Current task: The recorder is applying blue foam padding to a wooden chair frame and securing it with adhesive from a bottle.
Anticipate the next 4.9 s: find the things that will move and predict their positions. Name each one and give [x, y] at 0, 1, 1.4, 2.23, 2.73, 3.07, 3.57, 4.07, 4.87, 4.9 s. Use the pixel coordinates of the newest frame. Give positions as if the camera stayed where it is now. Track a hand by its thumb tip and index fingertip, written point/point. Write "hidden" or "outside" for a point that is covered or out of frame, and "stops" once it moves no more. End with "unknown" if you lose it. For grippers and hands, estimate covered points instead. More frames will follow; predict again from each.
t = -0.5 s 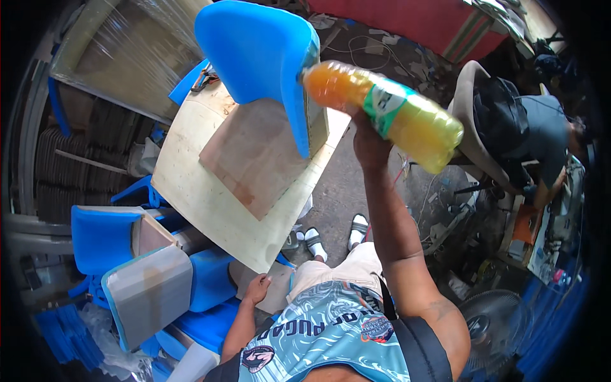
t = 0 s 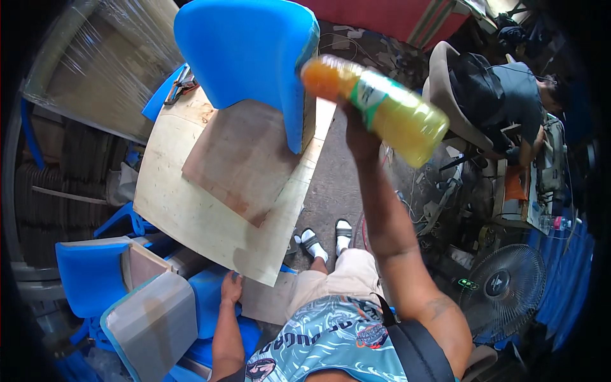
plastic bottle of amber adhesive with green label: [376, 103] [364, 136] [365, 134] [359, 149] [355, 151] [340, 167] [372, 125] [390, 170] [371, 175] [372, 175]
left hand: [243, 276]/[235, 271] [257, 258]/[233, 244] [272, 262]/[241, 245] [275, 263]/[239, 248] [273, 264]/[238, 248] [275, 262]/[241, 246] [274, 261]/[239, 244] [276, 261]/[249, 244] [273, 264]/[243, 245] [275, 265]/[243, 246]
right hand: [342, 102]/[367, 83] [331, 128]/[358, 106] [330, 126]/[358, 103] [329, 143]/[360, 122] [328, 148]/[359, 127] [321, 165]/[339, 146] [339, 120]/[368, 98] [390, 181]/[383, 174] [369, 177]/[363, 166] [365, 179]/[365, 163]

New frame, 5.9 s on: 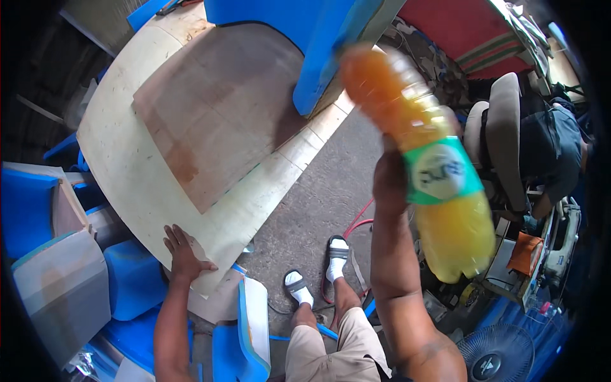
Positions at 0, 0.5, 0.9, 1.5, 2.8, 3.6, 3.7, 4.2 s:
plastic bottle of amber adhesive with green label: [430, 160] [398, 168] [360, 173] [352, 175] [365, 173] [361, 182] [367, 186] [459, 248]
left hand: [216, 270]/[172, 229] [216, 270]/[172, 229] [215, 271]/[173, 228] [213, 270]/[170, 227] [216, 270]/[172, 227] [217, 266]/[173, 225] [217, 266]/[173, 226] [327, 286]/[307, 268]
right hand: [377, 142]/[410, 116] [355, 149]/[397, 126] [332, 165]/[366, 142] [322, 165]/[352, 146] [334, 159]/[371, 140] [341, 179]/[356, 160] [346, 185]/[356, 168] [468, 244]/[449, 242]

